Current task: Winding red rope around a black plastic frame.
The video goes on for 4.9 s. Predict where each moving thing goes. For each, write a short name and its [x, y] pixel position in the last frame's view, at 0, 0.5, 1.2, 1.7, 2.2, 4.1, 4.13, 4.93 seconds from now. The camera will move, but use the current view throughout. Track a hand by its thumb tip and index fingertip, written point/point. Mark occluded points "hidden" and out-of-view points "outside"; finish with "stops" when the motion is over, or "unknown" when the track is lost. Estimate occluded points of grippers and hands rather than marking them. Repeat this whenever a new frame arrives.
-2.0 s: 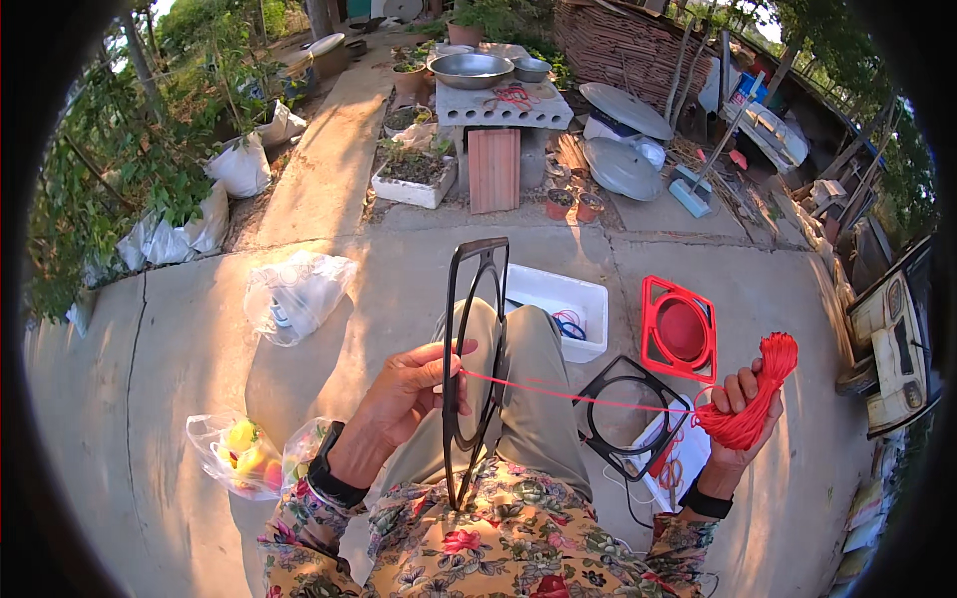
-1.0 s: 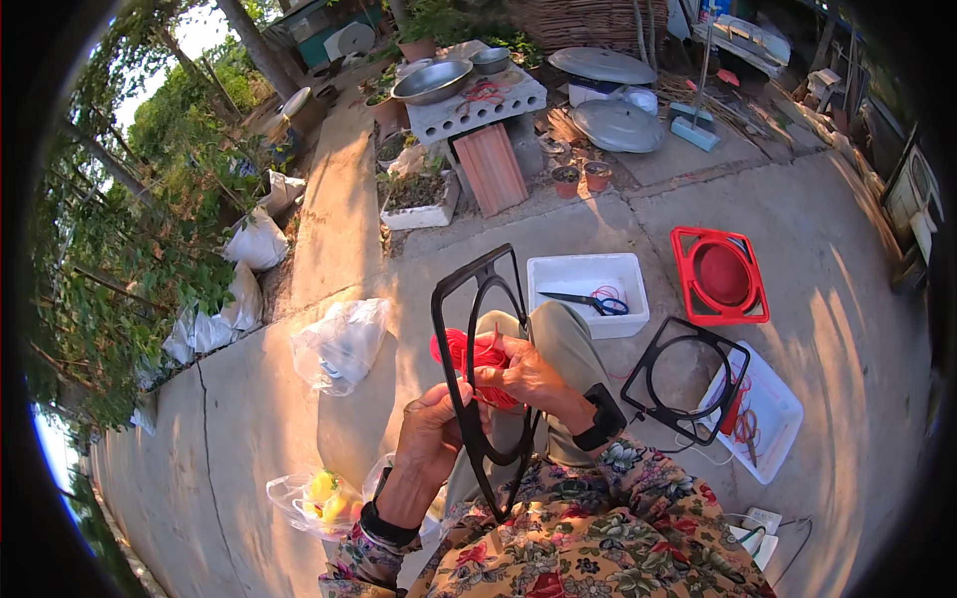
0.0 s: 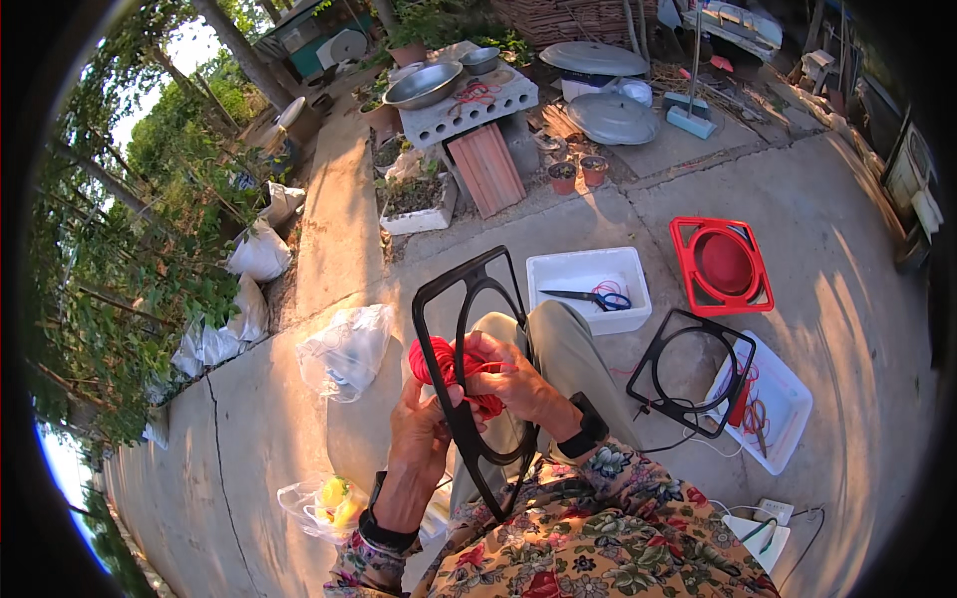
black plastic square frame with ring: [487, 374] [493, 375] [498, 382] [498, 383] [501, 385] [518, 365] [522, 363] [585, 360]
bundle of red rope: [456, 372] [461, 375] [454, 347] [455, 341] [476, 339] [716, 382] [717, 379] [536, 365]
left hand: [454, 384]/[450, 377] [462, 383]/[463, 383] [477, 377]/[466, 360] [472, 379]/[462, 358] [477, 381]/[476, 379] [503, 382]/[508, 388] [506, 381]/[511, 388] [573, 408]/[571, 406]
right hand: [462, 383]/[454, 357] [516, 365]/[507, 332] [465, 359]/[462, 323] [466, 348]/[469, 321] [531, 310]/[507, 305] [710, 371]/[711, 344] [710, 366]/[712, 341] [542, 370]/[533, 355]

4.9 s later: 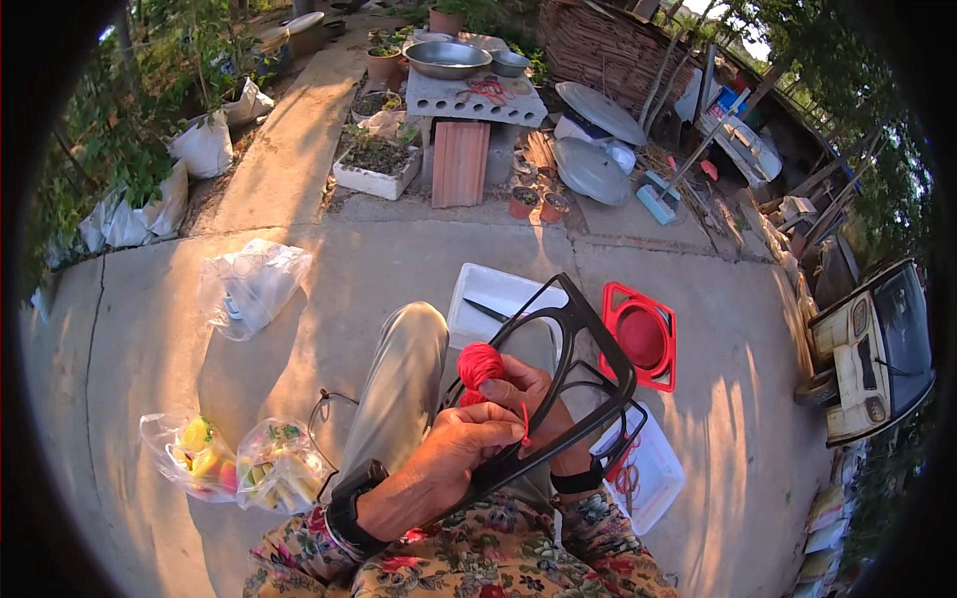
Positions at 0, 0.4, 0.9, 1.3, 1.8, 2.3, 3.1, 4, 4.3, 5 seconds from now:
black plastic square frame with ring: [541, 386] [538, 385] [527, 375] [532, 382] [522, 377] [529, 381] [526, 386] [536, 393] [532, 388] [515, 382]
bundle of red rope: [480, 374] [490, 380] [480, 377] [480, 385] [483, 388] [480, 382] [495, 371] [534, 404] [530, 400] [609, 440]
left hand: [517, 428]/[513, 426] [504, 425]/[483, 423] [485, 414]/[466, 398] [488, 421]/[481, 390] [486, 419]/[489, 396] [493, 414]/[483, 386] [495, 423]/[475, 394] [506, 433]/[502, 412] [493, 429]/[483, 409] [484, 422]/[495, 422]
right hand: [488, 381]/[476, 363] [519, 376]/[496, 354] [513, 370]/[492, 343] [516, 380]/[492, 358] [551, 392]/[555, 365] [489, 393]/[500, 339] [521, 384]/[556, 332] [584, 420]/[602, 381] [613, 410]/[591, 375] [643, 391]/[616, 372]

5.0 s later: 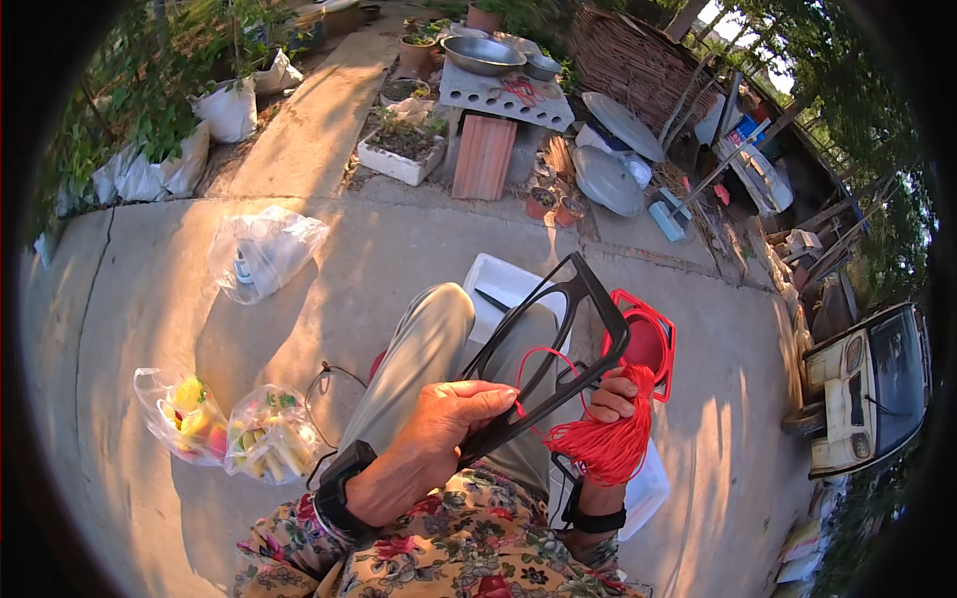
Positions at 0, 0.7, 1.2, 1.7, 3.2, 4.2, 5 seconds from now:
black plastic square frame with ring: [538, 356] [518, 353] [516, 341] [530, 342] [509, 342] [553, 355] [562, 348]
bundle of red rope: [615, 428] [580, 448] [533, 457] [583, 396] [536, 404] [611, 411] [626, 398]
left hand: [506, 392]/[515, 394] [477, 379]/[490, 386] [478, 375]/[483, 390] [492, 378]/[497, 394] [468, 379]/[480, 378] [533, 376]/[537, 391] [551, 377]/[563, 395]
right hand: [650, 384]/[627, 361] [570, 458]/[556, 426] [515, 488]/[516, 435] [559, 405]/[578, 366] [506, 404]/[520, 391] [583, 398]/[591, 364] [595, 395]/[605, 381]

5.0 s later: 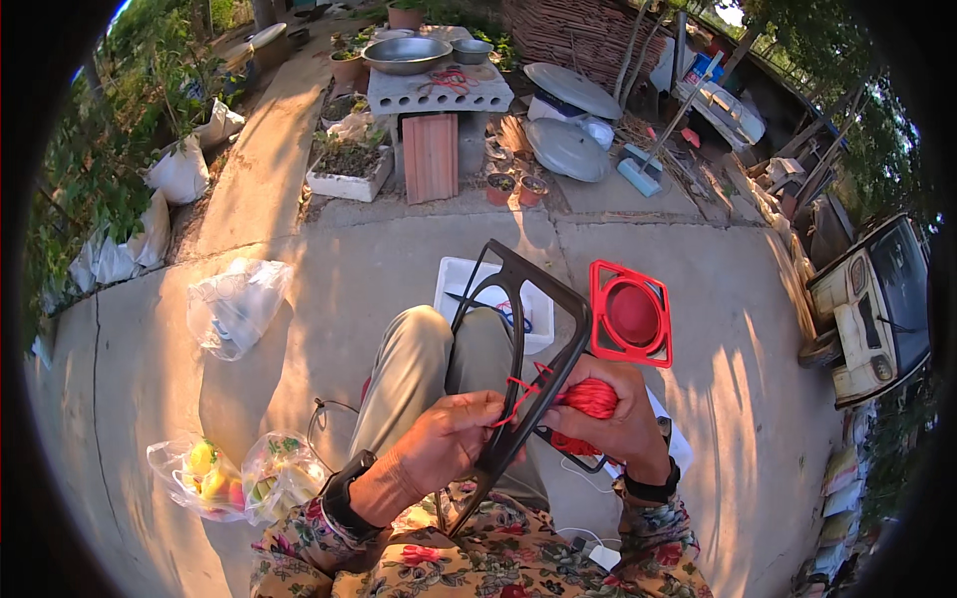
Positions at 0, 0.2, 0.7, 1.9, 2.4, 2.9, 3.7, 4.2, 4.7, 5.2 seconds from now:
bundle of red rope: [583, 413] [594, 422] [598, 435] [610, 483] [603, 482] [583, 483] [529, 394] [482, 362] [500, 387] [497, 360]
left hand: [497, 400]/[517, 415] [502, 416]/[522, 415] [509, 414]/[525, 412] [505, 410]/[520, 404] [512, 408]/[529, 408] [519, 406]/[530, 409] [515, 402]/[517, 412] [501, 396]/[507, 399] [479, 394]/[488, 406] [465, 409]/[480, 396]
right hand: [545, 415]/[557, 397] [555, 428]/[570, 407] [566, 459]/[583, 443] [604, 497]/[616, 487] [614, 473]/[615, 473] [604, 452]/[604, 459] [506, 368]/[511, 371] [460, 368]/[461, 370] [488, 392]/[486, 362] [472, 340]/[487, 314]

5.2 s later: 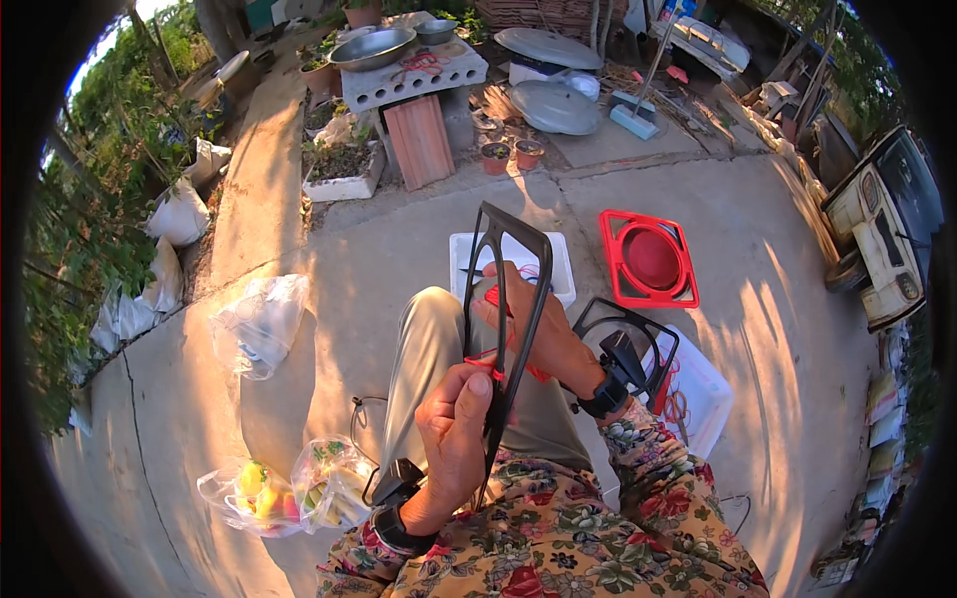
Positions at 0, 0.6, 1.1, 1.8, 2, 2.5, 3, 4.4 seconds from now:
black plastic square frame with ring: [502, 329] [433, 335] [399, 340] [427, 354] [433, 359] [429, 358] [431, 359] [420, 366]
bundle of red rope: [513, 323] [496, 331] [497, 330] [379, 337] [383, 348] [398, 354] [366, 341] [519, 380]
left hand: [481, 376]/[497, 361] [435, 391]/[423, 362] [370, 383]/[369, 351] [366, 371]/[379, 357] [378, 371]/[389, 358] [390, 375]/[394, 366] [391, 384]/[394, 373] [369, 379]/[378, 371]
right hand: [484, 308]/[495, 279] [465, 335]/[481, 295] [507, 342]/[502, 311] [388, 338]/[376, 320] [396, 346]/[389, 325] [379, 358]/[384, 344] [359, 334]/[351, 310] [506, 398]/[513, 372]

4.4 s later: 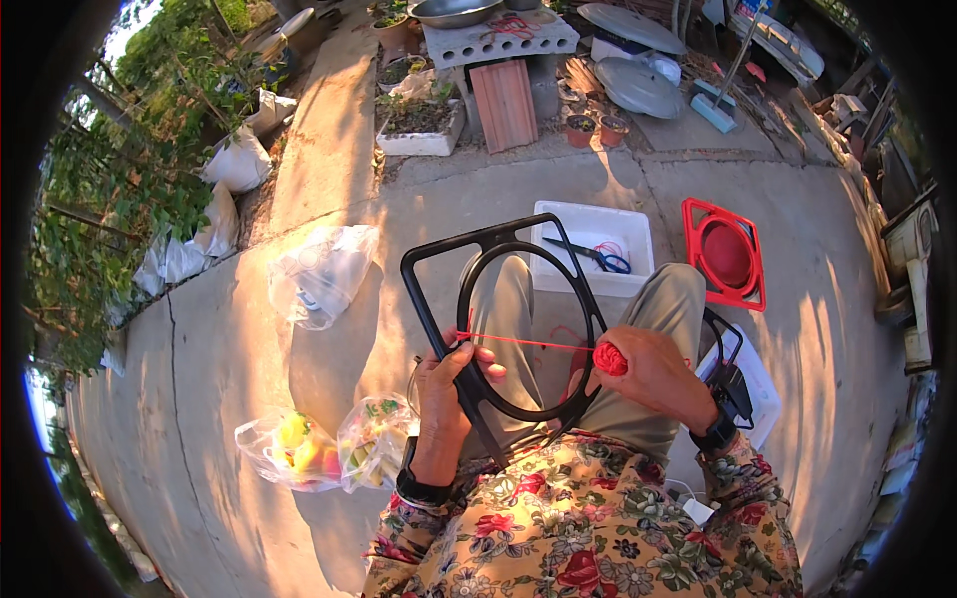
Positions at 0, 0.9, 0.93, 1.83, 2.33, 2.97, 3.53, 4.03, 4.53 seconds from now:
black plastic square frame with ring: [517, 332] [512, 327] [512, 326] [538, 303] [557, 317] [565, 319] [566, 323] [567, 318] [563, 315]
bundle of red rope: [618, 359] [586, 347] [586, 346] [607, 320] [626, 337] [627, 322] [626, 310] [606, 332] [544, 329]
left hand: [461, 341]/[469, 333] [425, 332]/[436, 350] [425, 333]/[435, 351] [423, 327]/[440, 337] [462, 327]/[471, 333] [473, 329]/[477, 333] stops
right hand: [602, 375]/[612, 350] [575, 356]/[585, 335] [576, 355]/[586, 335] [599, 333]/[607, 308] [615, 350]/[623, 329] [620, 329]/[630, 316] [611, 320]/[622, 266] [594, 349]/[594, 303] [520, 314]/[528, 298]

